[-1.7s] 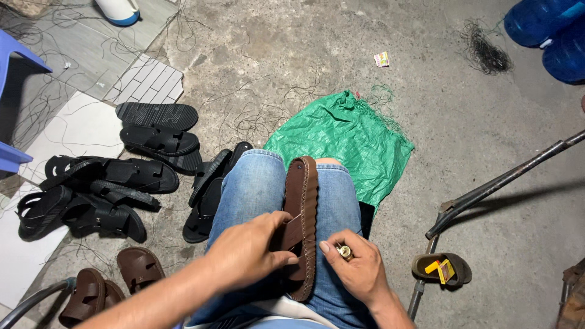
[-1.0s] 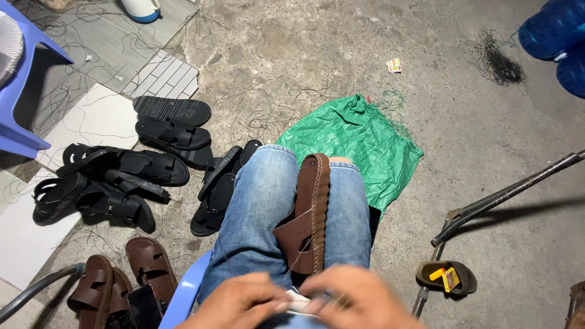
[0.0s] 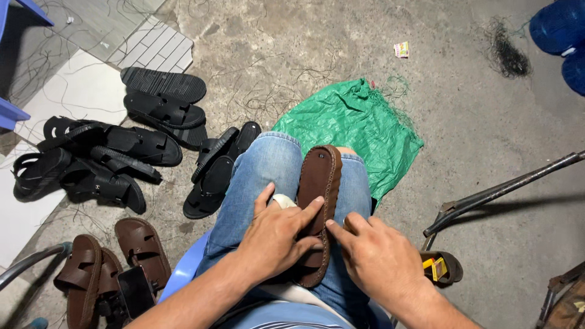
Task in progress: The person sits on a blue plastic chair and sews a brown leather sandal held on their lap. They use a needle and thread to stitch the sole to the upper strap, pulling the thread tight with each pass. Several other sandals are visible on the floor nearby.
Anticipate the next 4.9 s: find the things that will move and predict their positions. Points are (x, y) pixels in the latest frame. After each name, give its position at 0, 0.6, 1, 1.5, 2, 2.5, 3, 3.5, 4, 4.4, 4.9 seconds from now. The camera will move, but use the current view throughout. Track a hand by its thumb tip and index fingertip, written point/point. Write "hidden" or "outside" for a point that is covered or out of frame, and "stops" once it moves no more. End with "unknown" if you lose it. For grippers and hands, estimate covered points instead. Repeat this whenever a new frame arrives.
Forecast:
wooden-handled stitching awl: (347, 229) hidden hidden hidden hidden hidden (369, 243) stops
left hand: (321, 245)/(322, 199) (322, 240)/(323, 200) (309, 259)/(315, 240) (327, 256)/(321, 234) (327, 276)/(341, 252) (297, 260)/(291, 254) (311, 297)/(312, 290) (326, 318)/(323, 308) (315, 245)/(312, 225) (320, 246)/(301, 248) (325, 254)/(299, 255)
right hand: (341, 249)/(328, 223) (328, 236)/(326, 224) (343, 239)/(335, 225) (347, 245)/(338, 230) (351, 254)/(344, 242) (334, 240)/(329, 225) (338, 270)/(334, 261) (340, 256)/(334, 255) (328, 267)/(319, 243) (324, 281)/(309, 248) (317, 283)/(307, 249)

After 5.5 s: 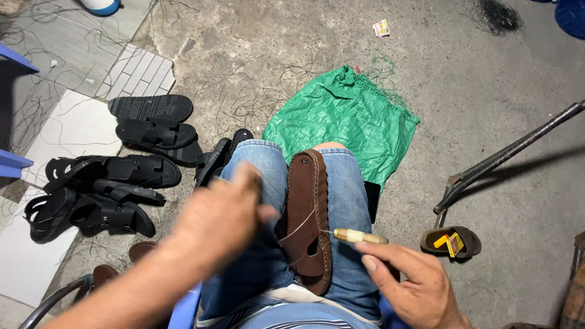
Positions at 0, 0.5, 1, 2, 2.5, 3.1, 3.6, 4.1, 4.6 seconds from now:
wooden-handled stitching awl: (358, 238) (342, 233) hidden hidden (366, 242) (358, 236) (358, 236) (360, 242) (379, 250)
dark sewing thread: (297, 261) (281, 224) (266, 230) (318, 232) (341, 233) (350, 224) (349, 225) hidden hidden
left hand: (272, 212)/(245, 191) (247, 226)/(274, 205) (251, 242)/(247, 245) (292, 234)/(293, 218) (307, 273)/(296, 209) (307, 247)/(296, 215) (305, 259)/(295, 216) (305, 242)/(295, 217) (303, 241)/(296, 218)
right hand: (368, 263)/(360, 247) (340, 247)/(338, 225) (334, 249)/(320, 224) (339, 262)/(313, 231) (339, 249)/(337, 219) (335, 238)/(342, 249) (334, 240)/(338, 250) (332, 241)/(351, 261) (349, 249)/(364, 267)

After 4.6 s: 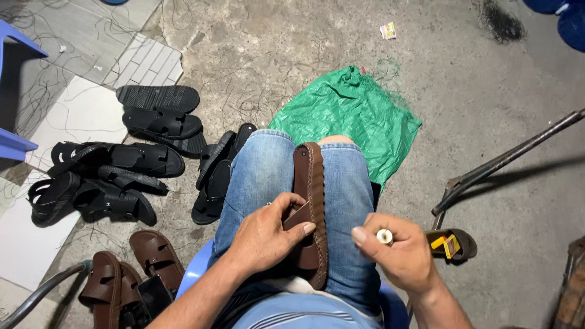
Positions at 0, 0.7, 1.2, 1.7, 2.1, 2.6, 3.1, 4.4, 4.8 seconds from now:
wooden-handled stitching awl: (384, 237) (337, 271) (329, 254) (355, 267) (380, 269) (339, 253) outside (379, 194) (388, 194)
dark sewing thread: hidden hidden hidden hidden (337, 256) (325, 271) (352, 229) (342, 207) (348, 207)
left hand: (310, 228)/(302, 206) (304, 225)/(302, 213) (303, 224)/(300, 212) (300, 245)/(294, 245) (324, 248)/(305, 254) (330, 308)/(321, 314) (277, 223)/(296, 209) (284, 231)/(281, 234) (254, 211)/(263, 209)
right hand: (356, 234)/(370, 252) (333, 266)/(308, 259) (317, 256)/(311, 252) (326, 297)/(323, 254) (350, 272)/(347, 267) (313, 253)/(305, 245) (574, 185)/outside (358, 189)/(359, 183) (364, 187)/(361, 174)

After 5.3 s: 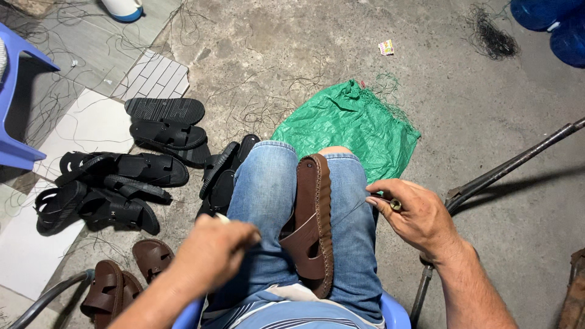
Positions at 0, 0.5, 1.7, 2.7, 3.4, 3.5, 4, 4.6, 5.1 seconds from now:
wooden-handled stitching awl: (395, 205) hidden (359, 238) (351, 233) hidden hidden hidden hidden hidden
left hand: (241, 246)/(257, 241) (199, 222)/(234, 178) (301, 226)/(308, 215) (302, 243)/(299, 211) (316, 244)/(315, 210) (318, 244)/(316, 210) (290, 242)/(305, 235) (297, 220)/(305, 221) (292, 231)/(305, 221)
right hand: (370, 205)/(370, 189) (376, 198)/(373, 175) (336, 235)/(335, 233) (353, 246)/(329, 233) (338, 247)/(324, 226) (334, 246)/(327, 225) (334, 248)/(324, 229) (325, 243)/(319, 226) (330, 249)/(318, 227)

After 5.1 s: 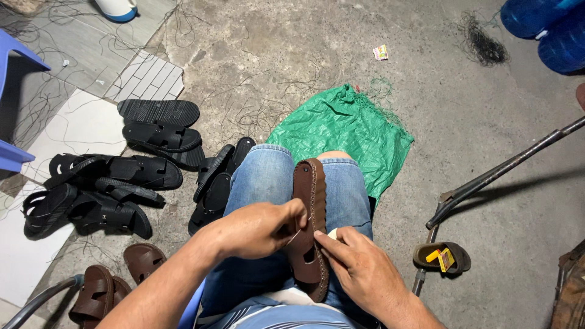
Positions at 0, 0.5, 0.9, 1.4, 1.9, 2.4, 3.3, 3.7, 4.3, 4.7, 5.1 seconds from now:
dark sewing thread: hidden (336, 234) (345, 233) (348, 236) (350, 239) (341, 239) (323, 238) (356, 246) hidden hidden hidden
left hand: (289, 238)/(302, 228) (331, 268)/(330, 220) (328, 240)/(327, 239) (315, 262)/(313, 255) (272, 268)/(299, 253) (256, 184)/(265, 203) (293, 214)/(304, 206) (183, 196)/(173, 185) (305, 251)/(293, 238) (327, 263)/(330, 243) (327, 263)/(330, 240)
right hand: (327, 255)/(315, 234) (373, 252)/(341, 224) (370, 254)/(348, 222) (329, 246)/(326, 233) (565, 177)/(561, 167) (331, 233)/(326, 231) (332, 241)/(329, 238) (409, 246)/(391, 223) (344, 245)/(321, 233) (339, 255)/(329, 234) (342, 244)/(329, 233)

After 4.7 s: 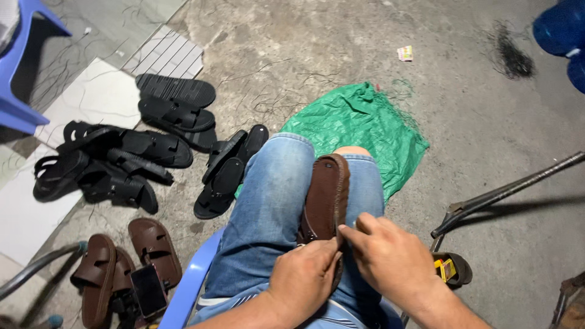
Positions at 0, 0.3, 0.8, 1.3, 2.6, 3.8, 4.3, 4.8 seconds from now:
left hand: (337, 256)/(341, 237) (337, 257)/(342, 234) (320, 249)/(325, 237) (311, 225)/(323, 227) (334, 246)/(332, 238) (300, 186)/(322, 202) (300, 225)/(328, 199) (299, 217)/(320, 200)
right hand: (350, 250)/(341, 228) (353, 240)/(341, 227) (344, 238)/(337, 227) (343, 242)/(334, 225) (359, 229)/(369, 246) (348, 230)/(343, 228) (351, 230)/(349, 228) (347, 231)/(344, 230)

